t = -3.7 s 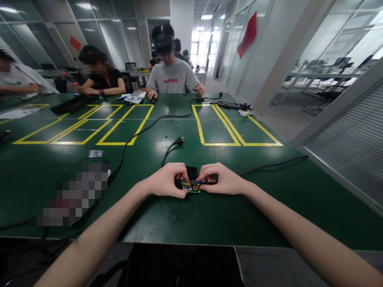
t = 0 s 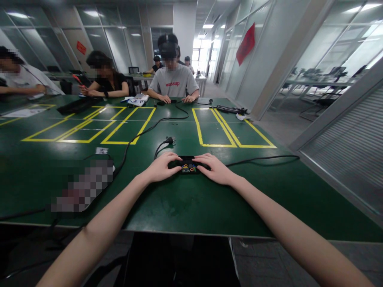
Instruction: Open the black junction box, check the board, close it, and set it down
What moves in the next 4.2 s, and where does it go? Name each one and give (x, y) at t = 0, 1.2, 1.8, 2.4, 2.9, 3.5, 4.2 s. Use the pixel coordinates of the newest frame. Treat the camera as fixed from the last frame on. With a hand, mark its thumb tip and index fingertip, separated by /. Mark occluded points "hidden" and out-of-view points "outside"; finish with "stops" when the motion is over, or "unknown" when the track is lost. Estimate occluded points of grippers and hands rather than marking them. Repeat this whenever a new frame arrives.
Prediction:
black junction box lid: (187, 159) (189, 158) (190, 165) (188, 166) (188, 166) (188, 167) (192, 168)
left hand: (181, 168)/(183, 162) (181, 167)/(187, 151) (180, 168)/(184, 162) (183, 173)/(184, 166) (182, 174)/(183, 167) (191, 174)/(187, 168) (194, 175)/(191, 167)
right hand: (197, 166)/(191, 162) (198, 168)/(194, 164) (199, 167)/(195, 168) (195, 172)/(191, 167) (194, 174)/(193, 168) (191, 172)/(191, 166) (192, 175)/(192, 167)

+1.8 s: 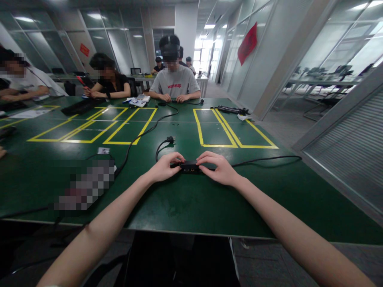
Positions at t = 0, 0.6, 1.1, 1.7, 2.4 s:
left hand: (181, 168)/(184, 162) (184, 173)/(184, 166) (182, 174)/(183, 167) (191, 174)/(188, 168) (194, 176)/(192, 168)
right hand: (200, 167)/(195, 168) (195, 173)/(192, 168) (194, 174)/(194, 169) (191, 172)/(191, 166) (193, 175)/(192, 168)

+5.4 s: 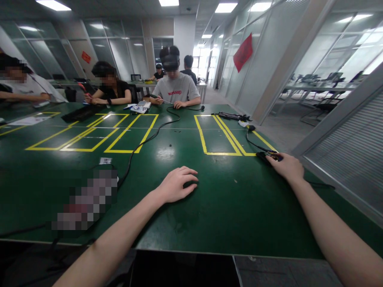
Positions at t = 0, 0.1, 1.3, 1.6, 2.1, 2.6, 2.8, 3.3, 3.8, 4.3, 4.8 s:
circuit board with black power cord: hidden hidden (196, 195) (195, 197) (195, 199) (195, 199) (196, 200) (196, 204) (196, 204) (199, 194) (197, 188)
black junction box base: hidden (258, 157) (196, 207) (196, 207) (196, 207) (196, 207) (196, 207) (196, 208) (197, 206) (199, 197) (198, 190)
black junction box lid: hidden (258, 155) (193, 178) stops
left hand: (195, 185)/(198, 184) (195, 185)/(197, 184) (188, 200)/(190, 193) (187, 202)/(191, 196) (186, 203)/(190, 198) (186, 204)/(189, 199) (188, 206)/(190, 200) (184, 212)/(185, 207) (183, 213)/(184, 202) (182, 196)/(185, 196) (182, 187)/(183, 189)

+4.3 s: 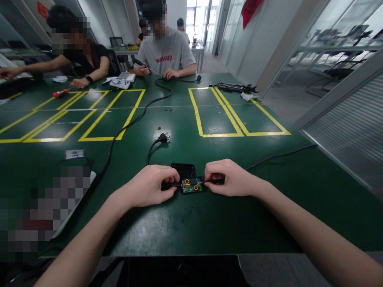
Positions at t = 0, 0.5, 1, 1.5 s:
circuit board with black power cord: (192, 185) (190, 177) (190, 178) (190, 174)
black junction box base: (193, 188) (191, 180) (191, 180) (190, 177)
left hand: (173, 189)/(176, 189) (173, 178)/(174, 180) (173, 179)/(174, 182) (175, 175)/(173, 179)
right hand: (206, 184)/(211, 186) (202, 173)/(207, 178) (201, 177)/(205, 179) (200, 171)/(205, 176)

